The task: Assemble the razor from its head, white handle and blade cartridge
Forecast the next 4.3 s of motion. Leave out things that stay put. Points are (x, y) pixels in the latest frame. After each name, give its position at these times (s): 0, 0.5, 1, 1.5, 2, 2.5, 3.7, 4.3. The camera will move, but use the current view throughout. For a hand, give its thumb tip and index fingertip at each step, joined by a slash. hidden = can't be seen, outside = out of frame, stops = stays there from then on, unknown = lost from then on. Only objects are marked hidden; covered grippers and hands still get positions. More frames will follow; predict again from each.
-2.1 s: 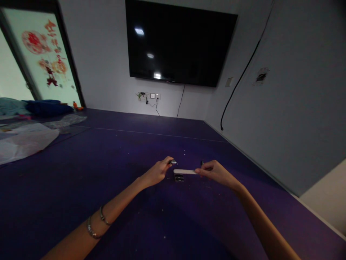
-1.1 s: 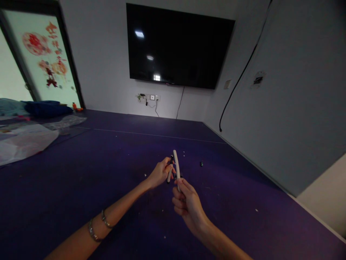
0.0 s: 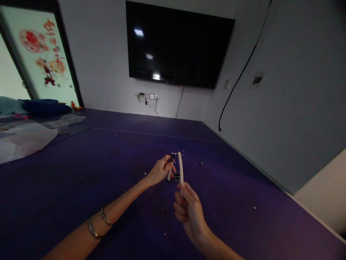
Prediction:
black and silver razor handle: (170, 169) (169, 168) (170, 171) (169, 175) (169, 179) stops
long curved white handle: (182, 173) (182, 169) (189, 158) (182, 158) (180, 163) (182, 161) (182, 162) (185, 157)
left hand: (174, 163)/(175, 163) (173, 162)/(174, 161) (173, 162)/(173, 163) (171, 169)/(171, 171) (174, 174)/(172, 173) stops
right hand: (180, 184)/(180, 191) (181, 181)/(182, 188) (188, 168)/(186, 171) (188, 159)/(187, 163) (184, 163)/(185, 167) (185, 163)/(186, 167) (187, 163)/(188, 166) (190, 159)/(189, 160)

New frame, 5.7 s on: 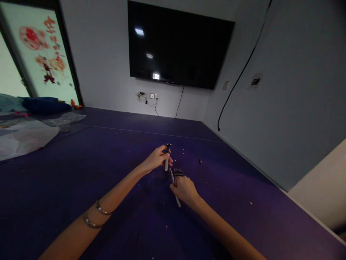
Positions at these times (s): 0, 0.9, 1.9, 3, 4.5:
black and silver razor handle: (167, 160) (168, 163) (167, 164) (176, 168) (173, 168)
left hand: (171, 155)/(171, 153) (172, 159)/(172, 157) (173, 160)/(172, 158) (181, 172)/(176, 171) (180, 169)/(173, 169)
right hand: (174, 183)/(175, 187) (183, 169)/(182, 171) (181, 169)/(179, 170) (181, 157)/(178, 156) (181, 157)/(176, 155)

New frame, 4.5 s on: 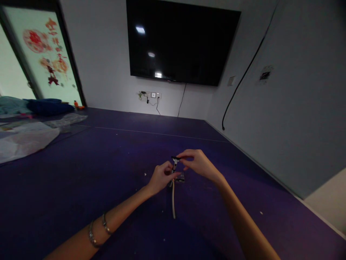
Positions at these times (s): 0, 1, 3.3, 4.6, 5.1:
black and silver razor handle: (174, 171) (170, 164) (167, 191) stops
small dark blade cartridge: (176, 158) (172, 152) (166, 172) (166, 172) hidden
small dark blade cartridge: (203, 164) (203, 164) (203, 164) (189, 156) (180, 159)
left hand: (180, 174)/(172, 173) (176, 165)/(170, 163) (151, 153)/(152, 155) (168, 157)/(169, 153) (177, 163)/(180, 158)
right hand: (181, 160)/(175, 159) (181, 157)/(176, 152) (185, 170)/(184, 174) (193, 157)/(192, 151) (185, 160)/(181, 155)

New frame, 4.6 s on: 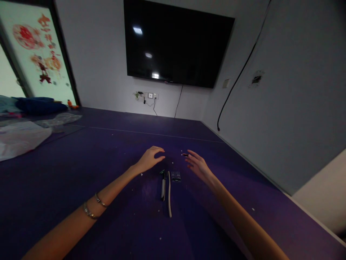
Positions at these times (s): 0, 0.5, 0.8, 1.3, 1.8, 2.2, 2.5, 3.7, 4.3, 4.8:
small dark blade cartridge: (185, 155) (176, 158) (174, 158) (174, 167) (177, 170) (176, 175) (176, 175) hidden hidden hidden
left hand: (164, 157)/(165, 153) (173, 162)/(176, 158) (171, 161)/(174, 158) (171, 168)/(173, 167) (173, 177)/(175, 168) (174, 182)/(176, 173) (173, 181)/(176, 177) (174, 171)/(175, 168) (165, 186)/(160, 188) (165, 188)/(161, 190)
right hand: (189, 156)/(188, 151) (181, 159)/(177, 155) (183, 158)/(178, 155) (178, 167)/(177, 166) (182, 170)/(180, 169) (180, 173)/(177, 173) (180, 173)/(177, 174) (184, 168)/(183, 171) stops

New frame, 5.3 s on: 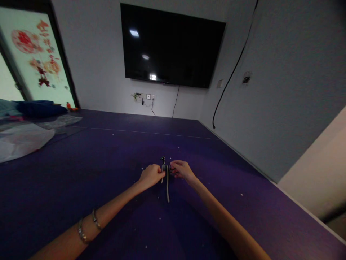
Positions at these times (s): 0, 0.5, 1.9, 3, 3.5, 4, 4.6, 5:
black and silver razor handle: (163, 169) (177, 168) hidden (218, 175) stops
long curved white handle: (167, 183) (167, 183) (173, 174) hidden (226, 177) stops
dark blade cartridge tray: (172, 171) (172, 171) (172, 171) (172, 171) (172, 169) (172, 169) (179, 169) (194, 176)
small dark blade cartridge: (163, 159) (176, 156) hidden (211, 165) stops
left hand: (164, 172)/(160, 177) (178, 173)/(173, 176) (173, 175)/(170, 179) (173, 170)/(169, 161) (174, 173)/(173, 162) (173, 172)/(173, 159) (180, 173)/(180, 157) (194, 183)/(194, 162)
right hand: (171, 163)/(171, 164) (177, 165)/(177, 166) (198, 165)/(196, 165) unknown

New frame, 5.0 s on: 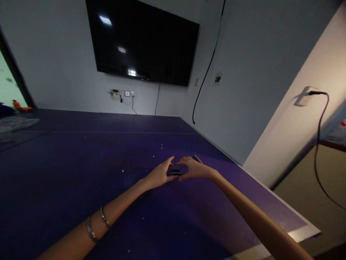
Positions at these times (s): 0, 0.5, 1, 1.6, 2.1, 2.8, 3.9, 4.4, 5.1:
dark blade cartridge tray: (175, 171) (202, 159) (210, 164) (208, 165) (206, 165) (206, 165) (206, 165) (206, 165) hidden
left hand: (176, 178)/(175, 158) (159, 169)/(158, 157) (146, 167)/(145, 164) (146, 168)/(145, 166) (142, 168)/(143, 165) (121, 171)/(121, 167) (121, 171)/(121, 163) (120, 172)/(122, 167) (120, 171)/(121, 166)
right hand: (181, 182)/(175, 166) (203, 166)/(197, 157) (213, 168)/(207, 161) (212, 168)/(205, 158) (190, 160)/(187, 154) (170, 174)/(170, 167) (171, 175)/(170, 168) (171, 175)/(170, 168) (202, 166)/(200, 164)

